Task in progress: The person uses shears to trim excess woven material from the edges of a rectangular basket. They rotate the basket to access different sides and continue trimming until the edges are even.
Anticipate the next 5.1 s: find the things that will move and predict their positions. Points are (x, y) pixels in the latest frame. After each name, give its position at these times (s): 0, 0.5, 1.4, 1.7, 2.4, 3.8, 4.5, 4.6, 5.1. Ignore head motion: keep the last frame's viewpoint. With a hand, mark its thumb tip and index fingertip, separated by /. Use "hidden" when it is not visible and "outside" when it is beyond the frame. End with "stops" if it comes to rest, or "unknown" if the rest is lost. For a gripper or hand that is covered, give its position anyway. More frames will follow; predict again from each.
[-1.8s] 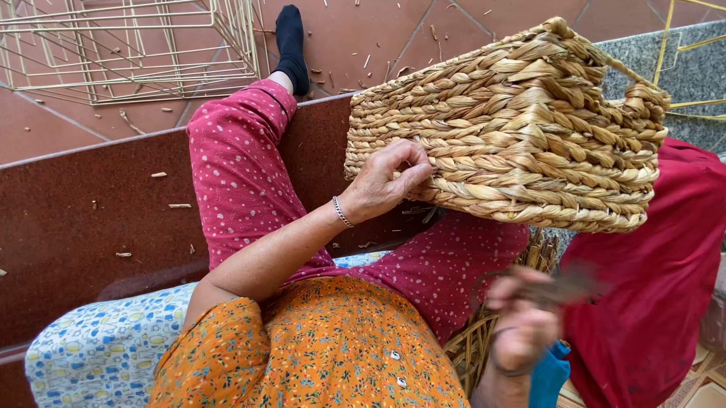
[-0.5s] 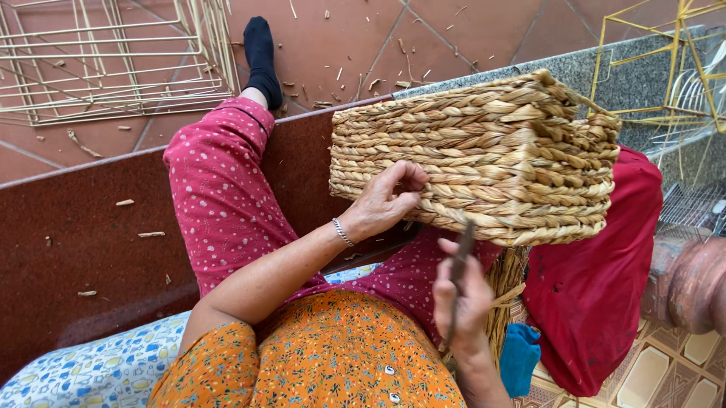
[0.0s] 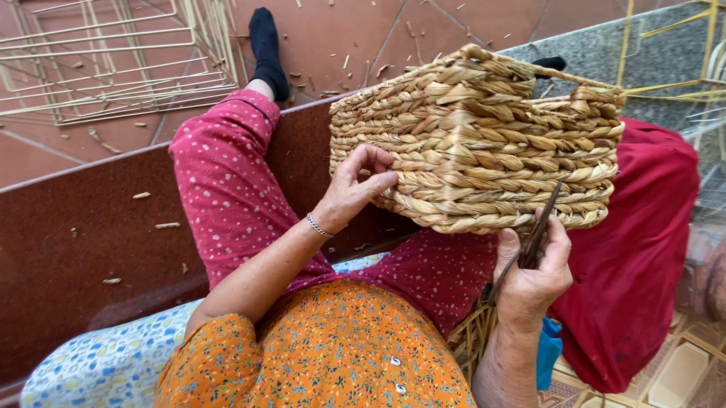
rectangular woven basket: (476, 144) (484, 141) (463, 132) (442, 140) (434, 142) (437, 151) (459, 143) (467, 138) (478, 139)
dark metal shears: (531, 244) (512, 243) (535, 157) (512, 74) (485, 33) (491, 51) (613, 85) (626, 111) (601, 131)
left hand: (392, 177)/(389, 163) (382, 99)/(386, 83) (409, 49)/(403, 47) (401, 51)/(398, 45) (404, 50)/(401, 40) (405, 64)/(407, 49) (413, 59)/(412, 56) (412, 59)/(410, 59) (402, 61)/(401, 59)
right hand: (505, 227)/(543, 217) (482, 230)/(519, 213) (501, 184)/(540, 124) (480, 118)/(491, 38) (485, 32)/(493, 28) (478, 57)/(497, 58) (563, 122)/(604, 46) (585, 143)/(625, 77) (560, 159)/(596, 83)

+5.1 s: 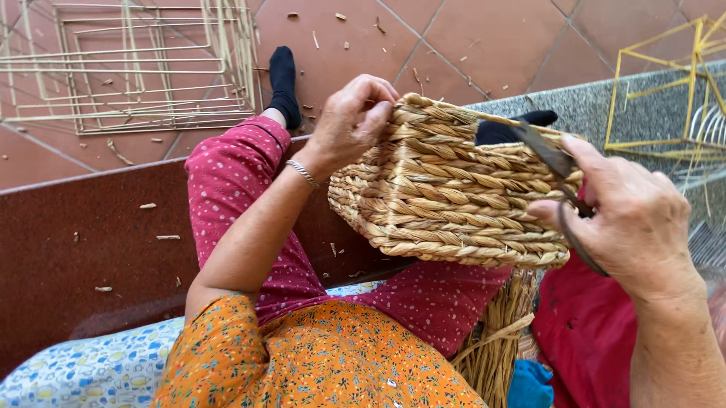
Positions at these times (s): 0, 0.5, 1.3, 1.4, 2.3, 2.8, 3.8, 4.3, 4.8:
rectangular woven basket: (456, 184) (429, 190) (420, 189) (420, 189) (420, 186) (417, 189) (422, 192) (418, 195) (426, 188)
dark metal shears: (571, 187) (479, 115) (470, 98) (476, 102) (477, 114) (458, 106) (479, 113) (465, 112) (469, 132)
left hand: (387, 104)/(386, 102) (391, 101)/(387, 97) (381, 114)/(384, 83) (381, 114)/(384, 82) (391, 107)/(384, 104) (397, 107)/(385, 101) (398, 112)/(390, 109) (395, 112)/(388, 106) (388, 112)/(394, 89)
right hand: (532, 210)/(566, 142) (471, 127)/(450, 85) (475, 128)/(477, 120) (471, 124)/(480, 118) (458, 153)/(467, 84) (464, 118)/(477, 99) (469, 161)/(463, 79) (477, 115)/(475, 95) (452, 165)/(468, 104)

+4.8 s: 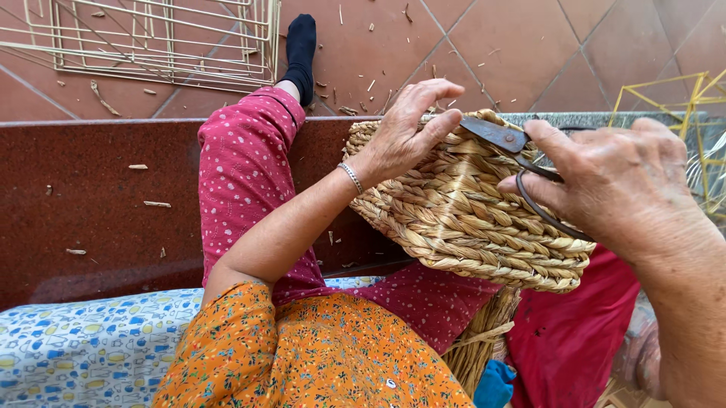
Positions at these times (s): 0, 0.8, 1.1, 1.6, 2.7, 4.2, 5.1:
rectangular woven basket: (467, 202) (481, 227) (477, 221) (477, 225) (482, 211) (424, 214) (421, 214)
dark metal shears: (533, 156) (619, 280) (558, 282) (548, 288) (486, 326) (492, 347) (488, 350)
left hand: (449, 118)/(454, 95) (433, 131)/(442, 130) (426, 111)/(437, 118) (418, 104)/(420, 119) (478, 142)/(502, 123) (412, 332)/(439, 306) (410, 333)/(434, 308)
right hand: (507, 186)/(539, 129) (611, 281)/(607, 254) (560, 286)/(544, 267) (551, 294)/(536, 267) (507, 351)/(456, 303) (498, 347)/(483, 357) (472, 349)/(470, 342)

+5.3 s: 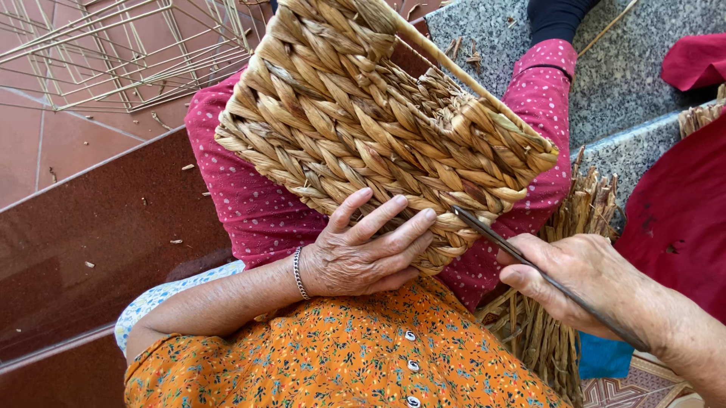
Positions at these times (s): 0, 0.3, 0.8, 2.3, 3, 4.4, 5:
dark metal shears: (533, 267) (539, 256) (529, 263) (530, 251) (520, 265) (518, 268) (513, 260)
left hand: (416, 267)/(430, 233) (414, 266)/(426, 233) (420, 270)/(428, 232) (432, 237)/(441, 212) (430, 230)/(438, 215) stops
right hand: (506, 277)/(515, 257) (517, 257)/(506, 253) (506, 276)/(505, 245) (504, 262)/(522, 253) (487, 262)/(512, 259) (483, 262)/(504, 261) (477, 253)/(497, 258)

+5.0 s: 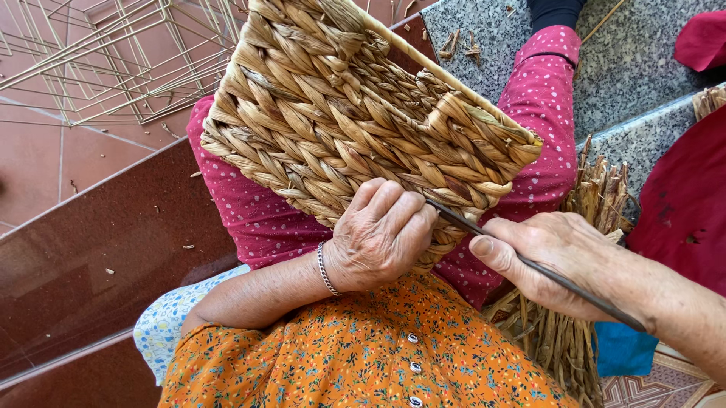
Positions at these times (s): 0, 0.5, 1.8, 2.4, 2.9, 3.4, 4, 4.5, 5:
rectangular woven basket: (366, 125) (372, 122) (318, 23) (422, 73) (420, 87) (421, 84) (419, 88) (411, 81) (417, 83)
dark metal shears: (516, 256) (588, 253) (489, 127) (615, 113) (598, 120) (473, 127) (435, 114) (454, 100) (421, 117)
left hand: (424, 229)/(433, 210) (438, 238)/(427, 222) (283, 71)/outside (276, 117)/(244, 77) (295, 94)/(288, 71) (334, 83)/(334, 82) (312, 66)/(305, 70) (241, 93)/(236, 88) (304, 94)/(300, 96)
right hand: (477, 250)/(500, 253) (612, 276)/(520, 220) (491, 98)/(470, 98) (619, 93)/(600, 87) (568, 113)/(594, 93) (450, 153)/(458, 91) (411, 146)/(412, 86) (432, 128)/(442, 67) (406, 146)/(408, 87)

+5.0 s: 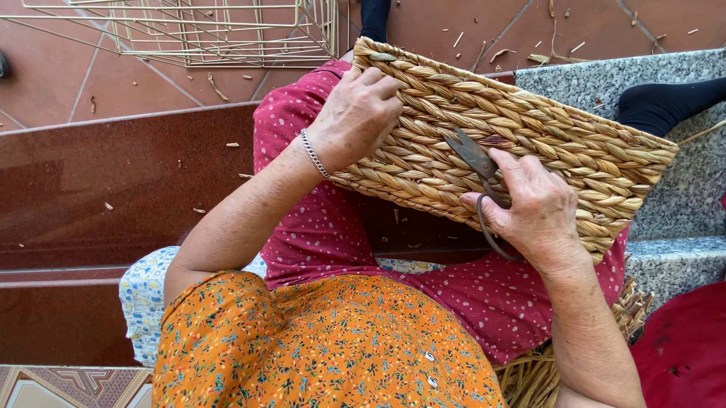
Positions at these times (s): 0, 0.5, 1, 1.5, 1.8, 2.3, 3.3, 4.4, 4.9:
rectangular woven basket: (497, 147) (497, 150) (495, 151) (493, 145) (487, 147) (484, 144) (469, 147) (472, 153) (480, 152)
dark metal shears: (493, 181) (473, 159) (435, 146) (610, 189) (652, 229) (612, 224) (604, 275) (543, 260) (616, 263)
left hand: (389, 115)/(385, 115) (384, 94)/(381, 92) (389, 97)/(383, 94) (303, 85)/(303, 78) (352, 122)/(325, 69) (363, 102)/(348, 72) (470, 230)/(473, 231) (471, 235)/(469, 240) (460, 266)/(462, 268)
right hand: (468, 200)/(494, 152) (444, 181)/(464, 129) (405, 162)/(428, 114) (580, 185)/(607, 167) (641, 220)/(649, 213) (598, 216)/(616, 204) (591, 294)/(578, 252) (519, 267)/(515, 253) (602, 288)/(580, 239)

